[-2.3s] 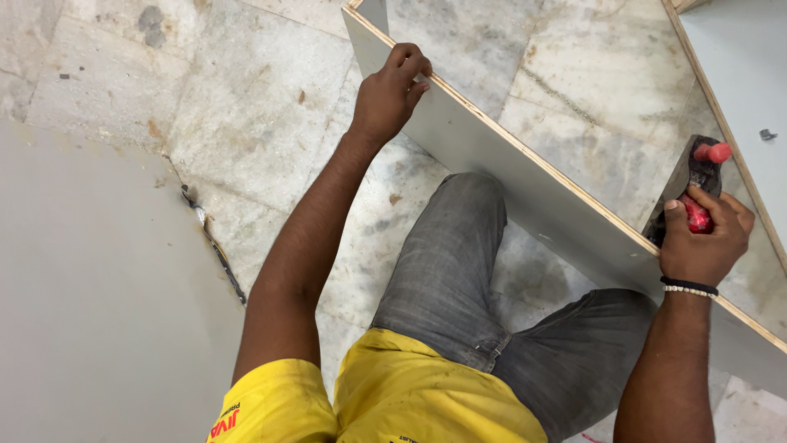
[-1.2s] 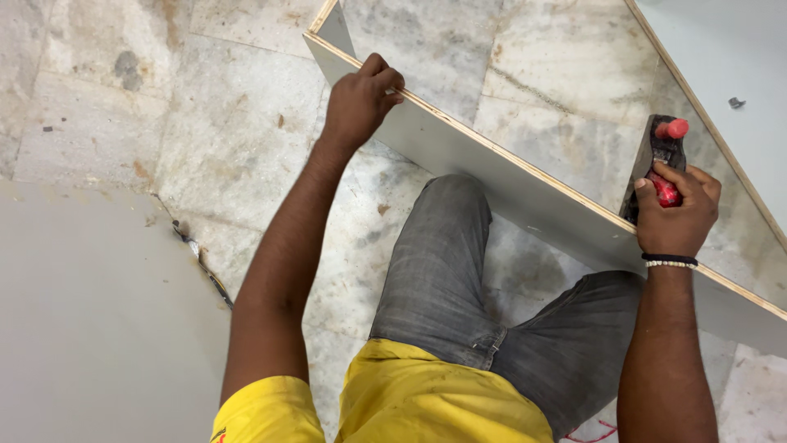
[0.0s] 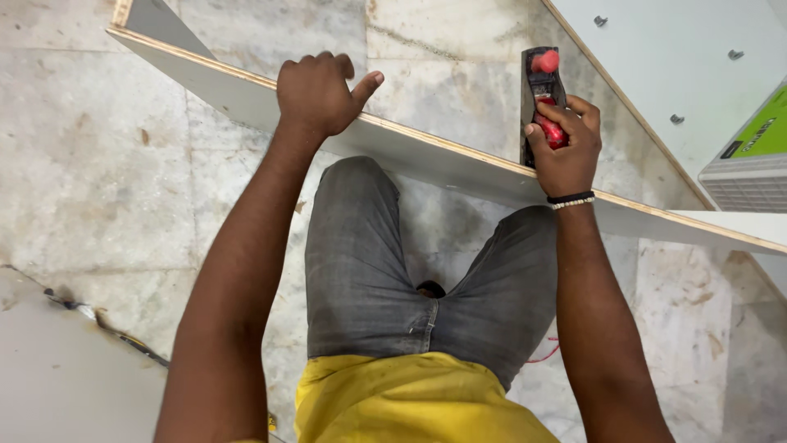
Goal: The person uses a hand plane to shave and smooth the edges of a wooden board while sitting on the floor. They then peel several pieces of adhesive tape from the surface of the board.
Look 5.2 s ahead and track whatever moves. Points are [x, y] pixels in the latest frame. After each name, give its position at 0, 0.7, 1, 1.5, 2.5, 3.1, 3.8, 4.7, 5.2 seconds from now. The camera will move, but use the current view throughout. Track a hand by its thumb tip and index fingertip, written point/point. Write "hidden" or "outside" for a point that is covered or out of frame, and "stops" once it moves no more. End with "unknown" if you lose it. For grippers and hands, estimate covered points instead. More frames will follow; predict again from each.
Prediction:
hand plane with red knobs: [545, 106] [548, 181] [495, 167] [467, 155] [611, 213] [516, 245] [462, 262] [428, 156] [596, 177]
white laminated plywood board: [430, 158] [421, 154] [417, 145] [422, 145] [477, 169] [526, 179] [526, 179] [504, 180] [495, 174]
left hand: [378, 80]/[343, 81] [376, 90]/[336, 101] [377, 82]/[343, 86] [373, 81]/[342, 90] [363, 76]/[344, 80] [458, 252]/[452, 188] [457, 266]/[459, 266] [367, 111]/[366, 123] [387, 145]/[368, 119]
right hand: [530, 130]/[543, 108] [552, 215]/[547, 191] [519, 201]/[510, 179] [493, 189]/[483, 167] [635, 239]/[611, 207] [516, 267]/[520, 242] [479, 297]/[489, 254] [438, 191]/[461, 134] [581, 206]/[619, 167]

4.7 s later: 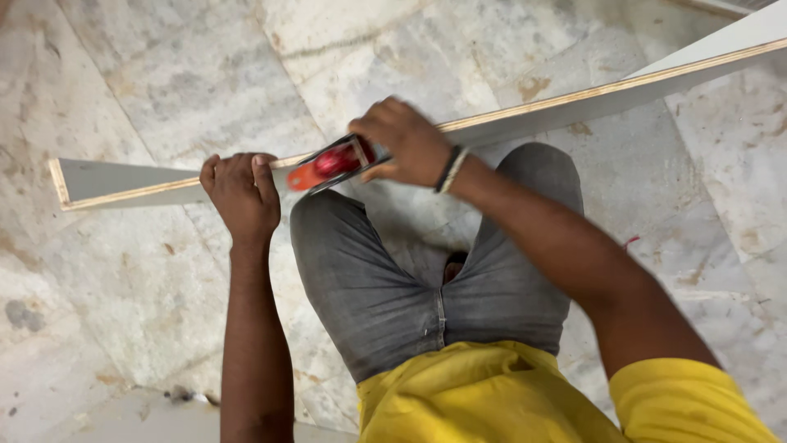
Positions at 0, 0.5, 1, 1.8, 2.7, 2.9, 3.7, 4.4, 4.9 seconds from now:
hand plane with red knobs: [338, 161] [520, 86] [494, 115] [487, 108] [601, 86] [425, 123] [440, 117] [515, 109] [732, 70]
white laminated plywood board: [424, 141] [416, 140] [417, 139] [397, 146] [397, 145] [390, 149] [385, 147] [370, 151] [371, 148]
left hand: [260, 155]/[273, 162] [303, 170]/[275, 157] [303, 166]/[276, 158] [252, 170]/[224, 161] [330, 159]/[302, 144] [331, 160]/[305, 144] [331, 160]/[303, 144] [334, 162]/[308, 150] [330, 160]/[311, 145]
right hand: [368, 185]/[356, 126] [522, 122]/[538, 62] [504, 144]/[509, 83] [494, 142]/[513, 83] [587, 124]/[620, 67] [454, 152]/[460, 91] [473, 146]/[476, 85] [531, 137]/[533, 79] [714, 111]/[761, 64]

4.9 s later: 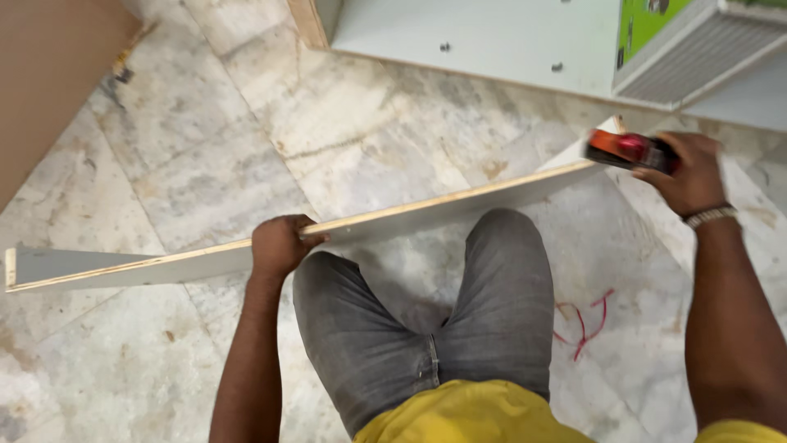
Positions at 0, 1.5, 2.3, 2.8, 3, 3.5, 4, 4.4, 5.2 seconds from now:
hand plane with red knobs: [632, 150] [437, 154] [398, 134] [454, 125] [432, 137] [431, 142] [490, 113] [482, 122] [337, 237]
white laminated plywood board: [363, 226] [351, 234] [351, 234] [365, 235] [364, 232] [386, 231] [411, 224] [406, 220] [378, 229]
left hand: [328, 238]/[312, 228] [435, 169]/[408, 136] [382, 140]/[371, 151] [348, 197]/[311, 172] [349, 222]/[322, 204] [371, 231]/[332, 239] [420, 211]/[406, 201] [139, 262]/[74, 289] [133, 295]/[97, 309]
right hand: [629, 180]/[650, 145] [448, 173]/[457, 138] [418, 124]/[401, 135] [443, 136]/[443, 136] [421, 155]/[426, 143] [421, 162]/[428, 151] [478, 132]/[484, 134] [477, 139]/[487, 141] [361, 257]/[332, 233]

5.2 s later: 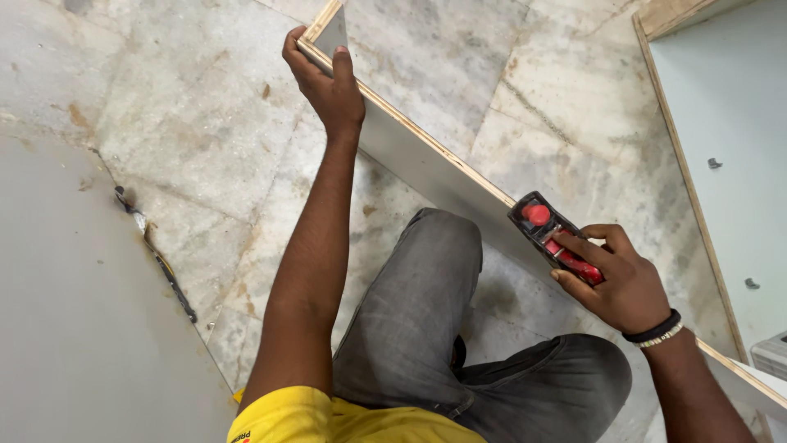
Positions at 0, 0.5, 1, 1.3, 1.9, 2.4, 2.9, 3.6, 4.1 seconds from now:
hand plane with red knobs: [556, 239] [528, 209] [526, 208] [524, 162] outside outside outside outside outside
white laminated plywood board: [516, 231] [472, 220] [507, 258] [509, 236] [502, 177] [490, 183] [475, 193] [486, 241] [510, 204]
left hand: [340, 54]/[303, 27] [350, 65]/[299, 64] [358, 82]/[310, 66] [362, 51]/[314, 38] [377, 56]/[327, 75] [372, 61]/[326, 83] [350, 50]/[325, 54] [335, 78]/[335, 101] [372, 41]/[346, 63]
right hand: [552, 277]/[558, 231] [526, 253]/[530, 216] [526, 259]/[532, 224] [535, 221]/[535, 185] outside outside outside outside outside

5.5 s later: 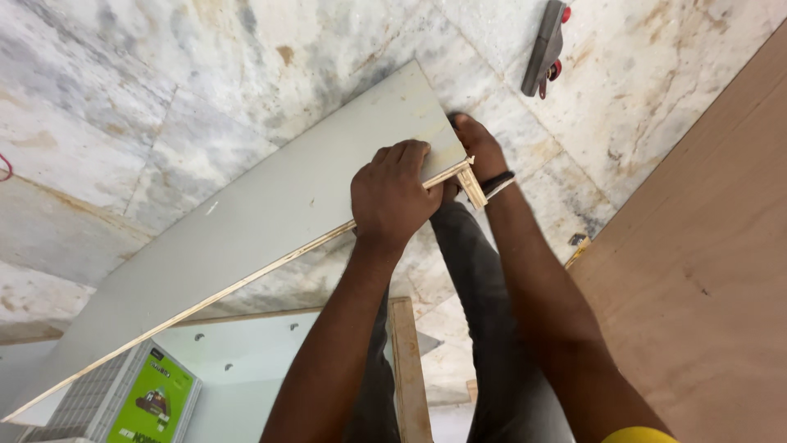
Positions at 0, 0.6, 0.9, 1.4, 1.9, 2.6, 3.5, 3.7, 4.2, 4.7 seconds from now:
white laminated plywood board: [258, 228] [230, 228] [222, 229] [268, 177] [266, 143] [233, 146] [255, 110] [254, 109] [268, 98] [256, 108]
strip of masking tape: hidden [395, 177] [395, 177] [395, 177] [395, 177] [395, 177] hidden hidden [522, 149] [493, 142]
left hand: [438, 171]/[423, 149] [415, 201]/[396, 162] [385, 291]/[364, 268] [286, 286]/[303, 257] [290, 219]/[305, 201] [251, 67]/[177, 102] [264, 79]/[172, 94] stops
right hand: [463, 115]/[453, 125] [436, 121]/[419, 111] [412, 125]/[406, 84] [421, 79]/outside [428, 11]/outside [432, 39]/outside [437, 91]/[462, 65] [438, 88]/[461, 66] [450, 87]/[465, 76] [476, 66]/[481, 65]

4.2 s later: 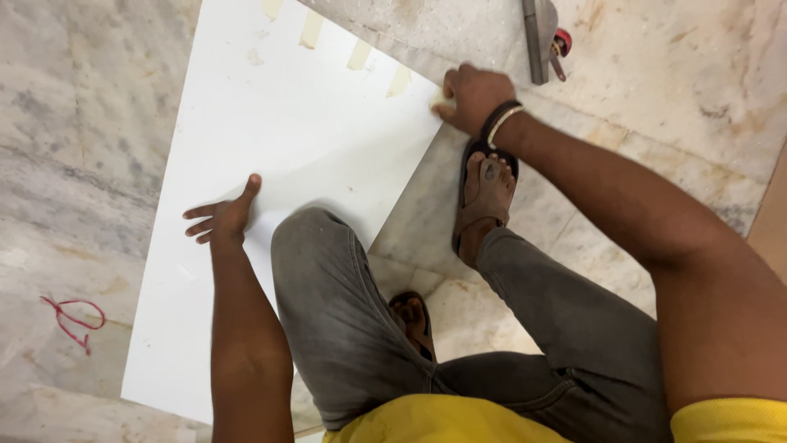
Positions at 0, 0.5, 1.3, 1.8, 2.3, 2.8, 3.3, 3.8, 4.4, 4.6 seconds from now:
white laminated plywood board: [271, 191] [261, 203] [249, 236] stops
strip of masking tape: [438, 101] [390, 110] [163, 154] [220, 152] [263, 151] [247, 173] [231, 196] [307, 137] [301, 147] [306, 145]
left hand: [256, 177]/[187, 219] [257, 175]/[187, 217] [259, 172]/[199, 194] [409, 49]/[374, 35] [348, 64]/[329, 55] [350, 93]/[324, 79] [336, 107]/[307, 91] [335, 126]/[305, 109] [350, 126]/[319, 109] [343, 128]/[313, 113]
right hand: [439, 110]/[453, 93] [465, 79]/[473, 77] [398, 58]/[412, 65] [392, 91]/[403, 51] [419, 60]/[418, 42] [404, 78]/[415, 70] [397, 79]/[408, 69] [429, 38]/[439, 29] [416, 62]/[421, 57] [419, 59]/[422, 53]

